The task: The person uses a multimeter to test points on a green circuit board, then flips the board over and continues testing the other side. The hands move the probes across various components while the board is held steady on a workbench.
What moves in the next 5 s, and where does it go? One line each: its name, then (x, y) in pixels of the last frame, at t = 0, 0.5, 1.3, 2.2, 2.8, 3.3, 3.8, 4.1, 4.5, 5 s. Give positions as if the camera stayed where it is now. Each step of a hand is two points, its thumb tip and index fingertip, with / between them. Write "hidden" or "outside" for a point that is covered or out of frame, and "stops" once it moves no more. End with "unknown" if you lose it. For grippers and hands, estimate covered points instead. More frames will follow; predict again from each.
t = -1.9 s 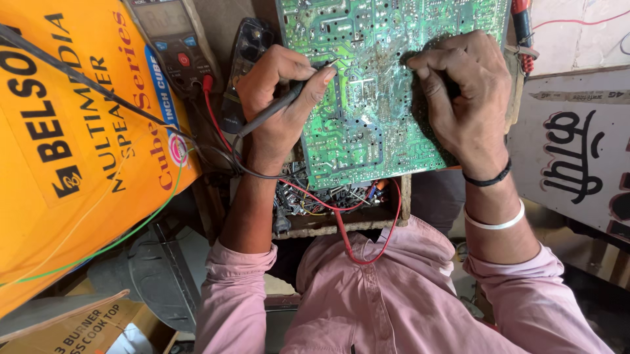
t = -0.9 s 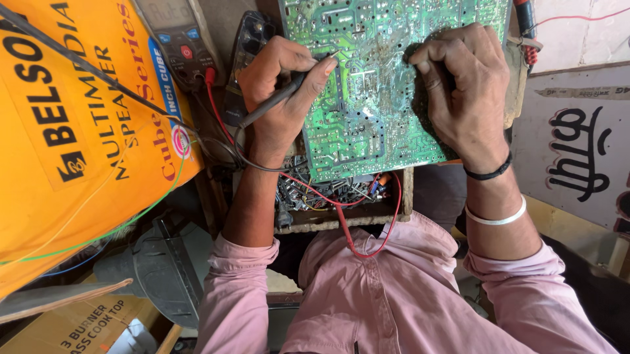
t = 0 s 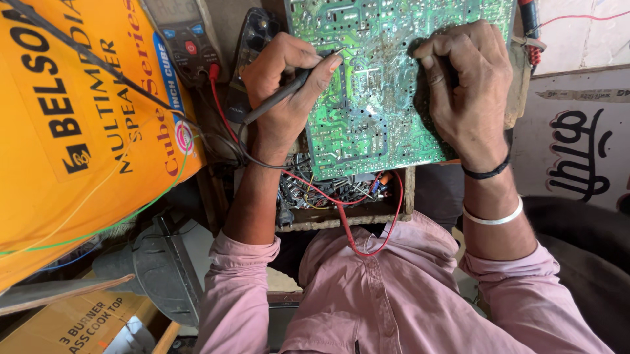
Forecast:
black multimeter probe: (283, 90) (284, 94) (285, 94) (285, 93) (276, 108) hidden hidden hidden (288, 107) (276, 109)
left hand: (336, 63)/(315, 66) (338, 65)/(316, 68) (336, 64)/(313, 66) (341, 58)/(318, 62) (307, 92)/(292, 89) unknown
right hand: (433, 58)/(428, 61) (432, 57)/(429, 62) (430, 60)/(428, 62) (429, 58)/(429, 63) (427, 94)/(423, 85) (422, 96)/(417, 86) (415, 107)/(407, 97) (406, 114)/(400, 106) (395, 127)/(388, 120) (395, 115)/(388, 107)

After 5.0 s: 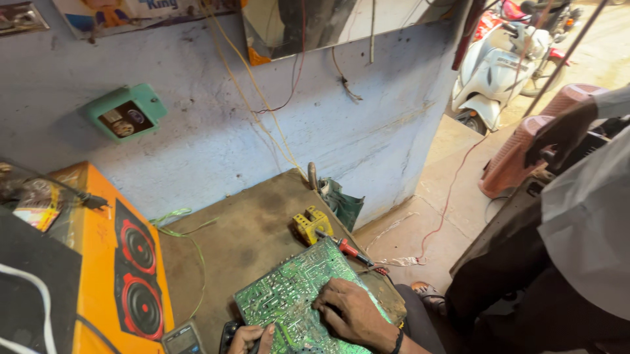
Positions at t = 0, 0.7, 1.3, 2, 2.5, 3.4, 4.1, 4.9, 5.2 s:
black multimeter probe: (256, 345) (255, 352) (250, 350) (247, 344) (248, 345) (246, 343) (247, 340) (251, 334) (253, 332)
right hand: (323, 309)/(318, 306) (324, 307)/(320, 304) (320, 304)/(315, 301) (320, 304)/(314, 302) (318, 303)/(313, 300) (315, 306)/(315, 304) (322, 303)/(314, 299) (358, 289)/(345, 277) (353, 284)/(339, 272)

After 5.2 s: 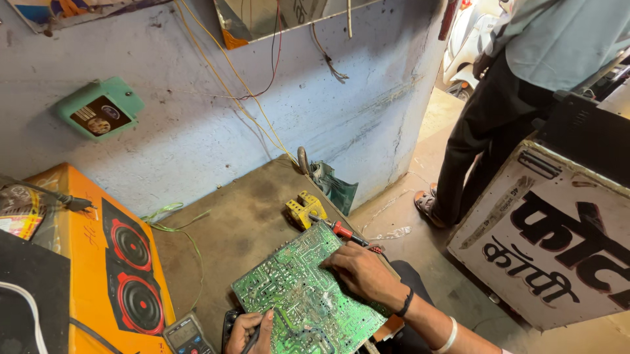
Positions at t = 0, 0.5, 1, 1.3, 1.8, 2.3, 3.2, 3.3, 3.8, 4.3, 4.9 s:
black multimeter probe: (254, 337) (249, 341) (247, 334) (248, 335) (248, 331) (246, 331) (248, 348) outside (250, 346) (249, 337) (246, 331)
left hand: (269, 316)/(261, 325) (268, 316)/(260, 323) (263, 312)/(256, 320) (264, 312)/(256, 320) (264, 309)/(256, 316) (264, 309)/(256, 316) (270, 319)/(261, 323) (278, 324)/(266, 330) (276, 314)/(265, 319) (273, 305)/(263, 310) (269, 303)/(260, 310)
right hand: (333, 272)/(319, 263) (338, 264)/(325, 257) (343, 271)/(333, 267) (345, 268)/(335, 263) (321, 239)/(314, 236) (330, 258)/(320, 250) (336, 248)/(329, 239) (331, 245)/(323, 239) (330, 257)/(321, 248) (330, 284)/(320, 275) (335, 241)/(329, 232)

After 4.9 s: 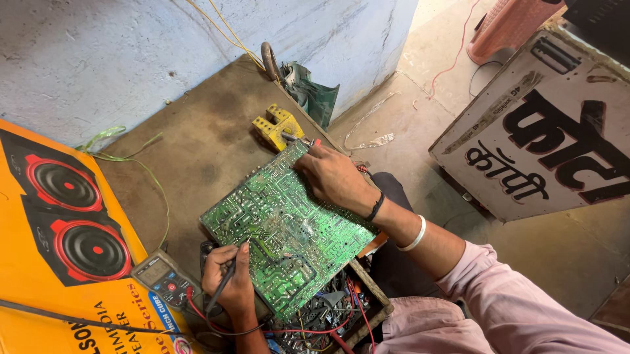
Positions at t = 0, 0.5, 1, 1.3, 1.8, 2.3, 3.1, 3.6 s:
black multimeter probe: (225, 278) (225, 279) (223, 280) (225, 278) (224, 275) (225, 263) (211, 261) (205, 290)
left hand: (244, 247)/(236, 255) (244, 246)/(236, 254) (244, 247)/(236, 255) (244, 247)/(236, 254) (243, 242)/(234, 250) (232, 241)/(224, 257) (231, 232)/(220, 242) (222, 261)/(208, 271)
right hand: (302, 172)/(294, 164) (305, 208)/(296, 196) (319, 236)/(307, 226) (313, 182)/(306, 172) (303, 195)/(297, 185) (311, 204)/(302, 196) (299, 198)/(289, 195) (301, 222)/(297, 223)

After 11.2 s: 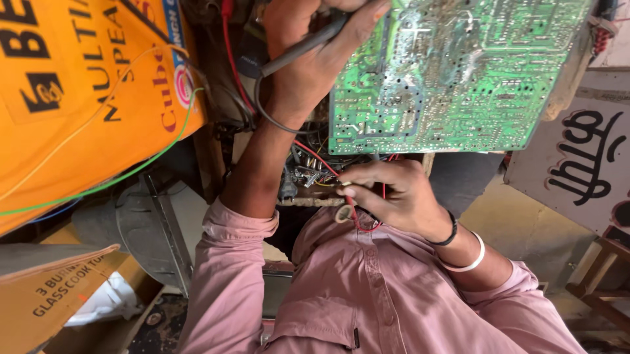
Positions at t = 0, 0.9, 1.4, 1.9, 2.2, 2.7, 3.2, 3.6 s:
black multimeter probe: (317, 39) (302, 38) (330, 29) (322, 32) (320, 34) (316, 34) (317, 32) (324, 24)
red multimeter probe: (351, 204) (344, 202) (393, 230) (613, 113) (507, 108) (511, 90) (509, 87) (502, 105)
left hand: (382, 4)/(366, 4) (373, 4)/(359, 7) outside outside/(359, 2) (395, 1)/outside (385, 4)/(352, 3) (394, 14)/(358, 4) outside
right hand: (349, 193)/(343, 182) (362, 200)/(357, 189) (388, 235)/(369, 211) outside/(600, 88) (489, 83)/(519, 63) (487, 76)/(519, 65) (533, 85)/(508, 72) (487, 102)/(500, 89)

